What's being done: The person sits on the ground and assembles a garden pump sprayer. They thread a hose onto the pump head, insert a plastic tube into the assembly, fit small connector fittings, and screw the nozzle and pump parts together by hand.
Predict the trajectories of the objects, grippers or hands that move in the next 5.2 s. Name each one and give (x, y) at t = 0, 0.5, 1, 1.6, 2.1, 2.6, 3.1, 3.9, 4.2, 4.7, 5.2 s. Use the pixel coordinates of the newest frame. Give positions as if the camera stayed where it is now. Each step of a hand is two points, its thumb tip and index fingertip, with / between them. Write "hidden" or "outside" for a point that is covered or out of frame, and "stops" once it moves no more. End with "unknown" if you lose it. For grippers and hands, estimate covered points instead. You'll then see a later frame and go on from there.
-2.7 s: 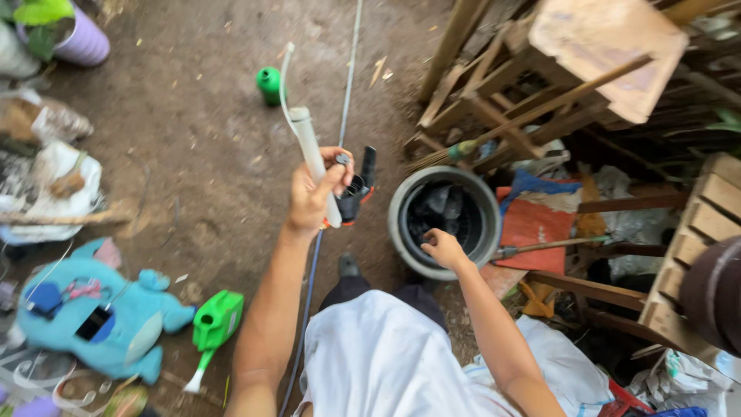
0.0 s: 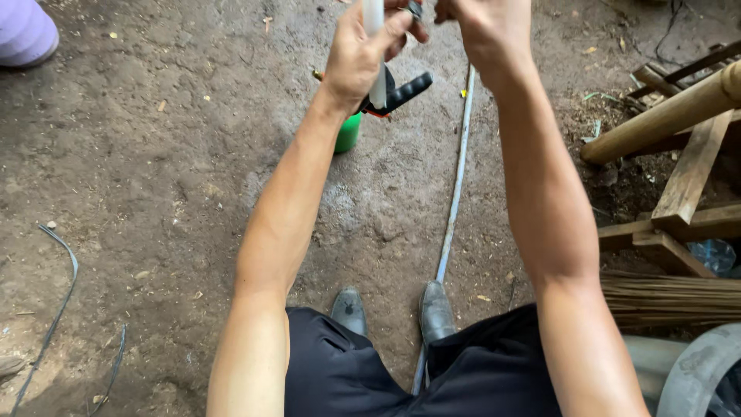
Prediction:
translucent white pump cylinder: (374, 41) (361, 27) (366, 34) (375, 23) (355, 26) (353, 33) (352, 32) (352, 48) stops
black and orange sprayer head with hose and plunger: (380, 95) (355, 102) (362, 108) (323, 100) (358, 117) (364, 120) (366, 117) (371, 124) stops
left hand: (412, 5)/outside (401, 23)/outside (409, 30)/(413, 6) (401, 26)/outside (388, 12)/(390, 1) (384, 11)/(394, 6) (386, 9)/(394, 16) (376, 18)/(394, 23) (376, 18)/(394, 24) (386, 18)/(406, 16) (387, 32)/(404, 24)

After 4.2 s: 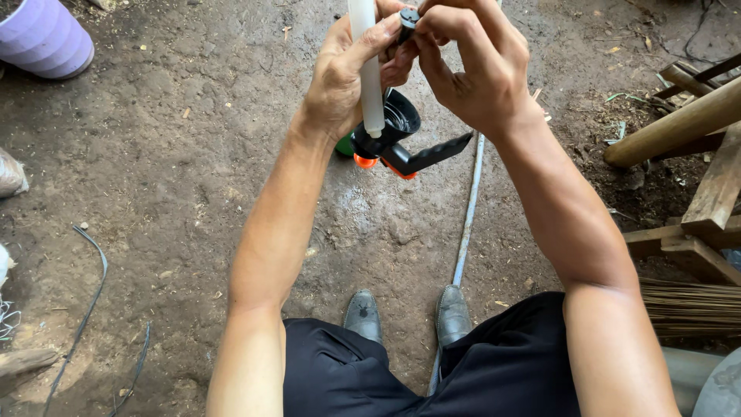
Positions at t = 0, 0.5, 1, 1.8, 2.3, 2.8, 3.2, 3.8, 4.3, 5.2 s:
translucent white pump cylinder: (367, 56) (371, 53) (369, 54) (373, 51) (378, 52) (379, 50) (318, 38) (300, 23) (288, 10) (302, 56)
black and orange sprayer head with hose and plunger: (388, 130) (387, 122) (386, 126) (388, 125) (386, 127) (388, 124) (385, 77) (391, 36) (466, 2) (477, 24)
left hand: (390, 23)/(408, 27) (399, 22)/(419, 20) (400, 36)/(417, 28) (421, 51)/(432, 40) (424, 47)/(433, 36) (426, 46)/(433, 38) outside outside (320, 14)/outside (333, 67)/(323, 28)
right hand: (426, 23)/(427, 20) (432, 29)/(430, 23) (421, 48)/(411, 16) (442, 57)/(424, 37) (439, 38)/(429, 33) (434, 49)/(428, 37) outside/(437, 6) (407, 30)/(404, 11) outside (511, 15)/outside

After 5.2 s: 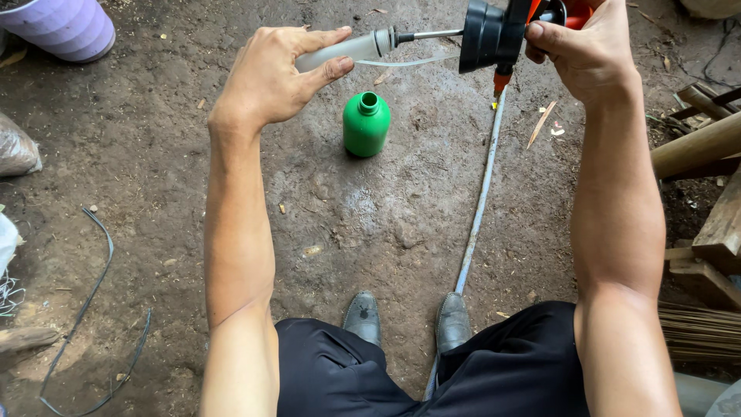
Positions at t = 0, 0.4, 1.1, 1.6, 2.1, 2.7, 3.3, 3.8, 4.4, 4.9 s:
translucent white pump cylinder: (324, 56) (332, 65) (298, 55) (300, 52) (285, 57) (291, 44) (307, 21) (294, 189) (342, 272) (349, 202)
black and orange sprayer head with hose and plunger: (500, 35) (495, 39) (494, 38) (493, 40) (482, 38) (480, 40) (449, 151) (392, 268) (393, 285) (396, 233)
left hand: (354, 68)/(347, 29) (362, 76)/(367, 33) (383, 55)/(348, 54) (378, 65)/(347, 60) (369, 52)/(340, 56) (374, 50)/(339, 49) (416, 97)/(387, 80) (336, 196)/(318, 193) (374, 274)/(365, 267) (363, 205)/(360, 203)
right hand: (536, 28)/(540, 8) (530, 34)/(539, 15) (529, 35)/(542, 24) (528, 37)/(544, 22) (518, 45)/(535, 3) (526, 53)/(546, 8) (536, 190)/(528, 130) (451, 208)/(452, 190) (407, 317)/(387, 312) (412, 227)/(405, 224)

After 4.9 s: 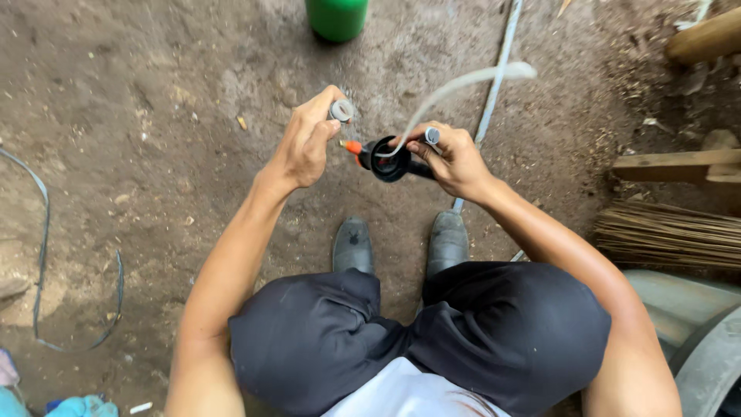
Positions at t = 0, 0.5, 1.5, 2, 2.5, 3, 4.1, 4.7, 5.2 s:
translucent white pump cylinder: (324, 118) (369, 3) (386, 49) (372, 47) (366, 51) (355, 47) (347, 36) (344, 43) (339, 43)
black and orange sprayer head with hose and plunger: (390, 160) (579, 161) (725, 145) (731, 124) (712, 123) (722, 107) (727, 109) (706, 105) (682, 98)
left hand: (343, 121)/(340, 117) (434, 26)/outside (487, 132)/(444, 79) (480, 128)/(437, 84) (474, 127)/(432, 81) (471, 122)/(436, 80) (469, 105)/(439, 75) (463, 100)/(433, 77) (455, 88)/(428, 64)
right hand: (409, 145)/(400, 141) (527, 31)/(514, 27) (501, 112)/(505, 92) (514, 112)/(495, 99) (500, 109)/(488, 101) (505, 108)/(487, 95) (490, 96)/(482, 80) (501, 101)/(473, 86) (487, 89)/(466, 70)

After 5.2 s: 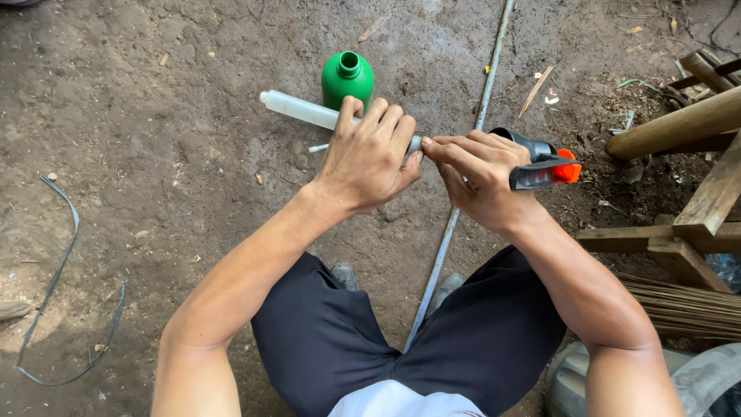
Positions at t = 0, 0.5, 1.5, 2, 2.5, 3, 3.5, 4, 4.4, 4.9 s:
translucent white pump cylinder: (340, 122) (343, 123) (343, 119) (344, 117) (347, 113) (346, 110) (347, 110) stops
black and orange sprayer head with hose and plunger: (533, 160) (534, 161) (523, 166) (523, 163) (517, 164) (517, 161) (517, 162) (514, 166) (514, 162) (513, 159)
right hand: (444, 159)/(426, 144) (441, 158)/(427, 145) (425, 164)/(426, 152) (425, 161)/(428, 152) (423, 159)/(424, 154) (424, 156)/(422, 150) (422, 156)/(424, 155) (426, 156)/(417, 156) stops

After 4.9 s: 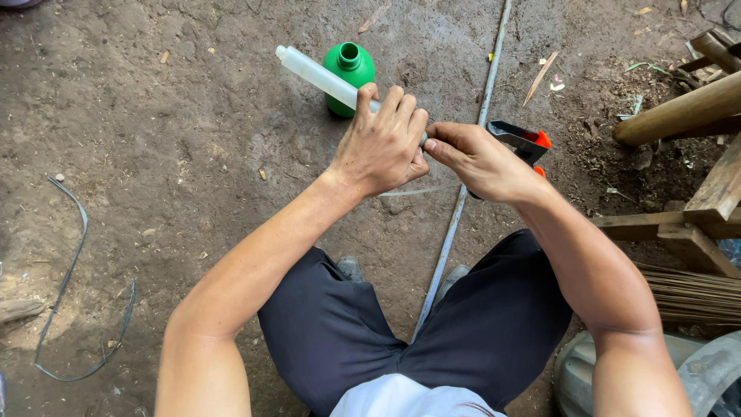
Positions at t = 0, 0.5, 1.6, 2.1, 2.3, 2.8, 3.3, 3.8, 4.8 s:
translucent white pump cylinder: (351, 97) (351, 98) (356, 112) (352, 121) (350, 125) (344, 124) (342, 125) (339, 129) (334, 134)
black and orange sprayer head with hose and plunger: (518, 147) (519, 148) (515, 153) (514, 157) (512, 159) (501, 169) (500, 167) (497, 168) (493, 168)
left hand: (419, 150)/(407, 130) (419, 150)/(407, 129) (415, 157)/(403, 139) (407, 163)/(401, 143) (407, 156)/(399, 144) (408, 159)/(393, 147) (407, 160)/(392, 148) (404, 162)/(389, 151) (396, 161)/(386, 152)
right hand: (427, 145)/(420, 146) (425, 144)/(423, 149) (423, 155)/(427, 160) (419, 159)/(420, 165) (418, 159)/(417, 165) (414, 158)/(415, 169) (412, 161)/(408, 167) (409, 161)/(406, 168) (405, 158)/(406, 165)

